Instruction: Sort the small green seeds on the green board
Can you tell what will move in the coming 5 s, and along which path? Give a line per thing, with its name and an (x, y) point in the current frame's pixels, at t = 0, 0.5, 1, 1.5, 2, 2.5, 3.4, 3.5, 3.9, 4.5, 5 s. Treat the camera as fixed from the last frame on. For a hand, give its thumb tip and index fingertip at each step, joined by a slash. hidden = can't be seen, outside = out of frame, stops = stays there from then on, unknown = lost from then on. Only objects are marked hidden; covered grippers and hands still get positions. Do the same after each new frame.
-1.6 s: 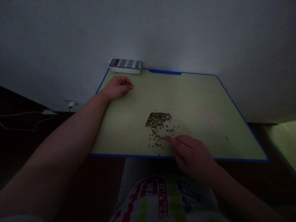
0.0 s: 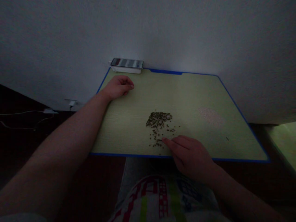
thin metal tweezers: (160, 140) (161, 139) (159, 141) (162, 136) (157, 131) (151, 142) (166, 139) (171, 138) (185, 139) (178, 144) (172, 140)
right hand: (174, 148)/(162, 140) (176, 146)/(163, 139) (173, 148)/(161, 142) (176, 144)/(164, 136) (169, 138)/(158, 131) (164, 148)/(152, 142) (176, 150)/(168, 144) (182, 148)/(172, 142) (196, 146)/(186, 142) (190, 152)/(181, 149) (183, 150)/(175, 145)

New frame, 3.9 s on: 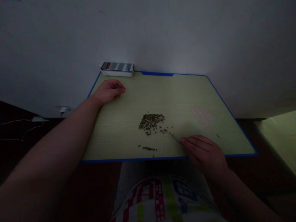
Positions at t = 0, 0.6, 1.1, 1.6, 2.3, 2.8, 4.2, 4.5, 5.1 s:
thin metal tweezers: (176, 139) (170, 145) (164, 142) (171, 137) (169, 145) (167, 143) (165, 147) (161, 150) (167, 143)
right hand: (187, 145)/(178, 143) (181, 152)/(173, 150) (174, 151)/(167, 146) (179, 144)/(173, 140) (177, 153)/(172, 149) (175, 151)/(170, 148) (174, 155)/(167, 152) (169, 159)/(162, 156) (174, 151)/(169, 147)

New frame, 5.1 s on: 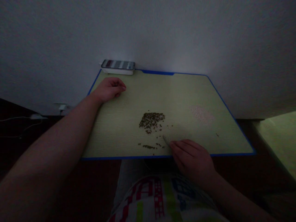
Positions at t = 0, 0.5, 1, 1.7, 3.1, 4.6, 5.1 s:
thin metal tweezers: (167, 142) (163, 146) (161, 147) (157, 145) (168, 134) (168, 143) (168, 149)
right hand: (174, 150)/(169, 146) (171, 155)/(165, 151) (170, 156)/(163, 152) (166, 155)/(159, 151) (176, 141)/(168, 138) (177, 150)/(171, 147) (178, 155)/(172, 152)

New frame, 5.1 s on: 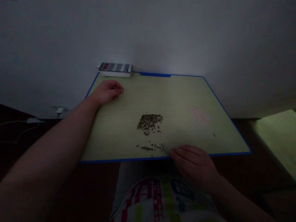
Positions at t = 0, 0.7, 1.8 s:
thin metal tweezers: (166, 151) (167, 139) (162, 146)
right hand: (176, 157)/(170, 154) (175, 147)/(168, 143) (171, 154)/(165, 151)

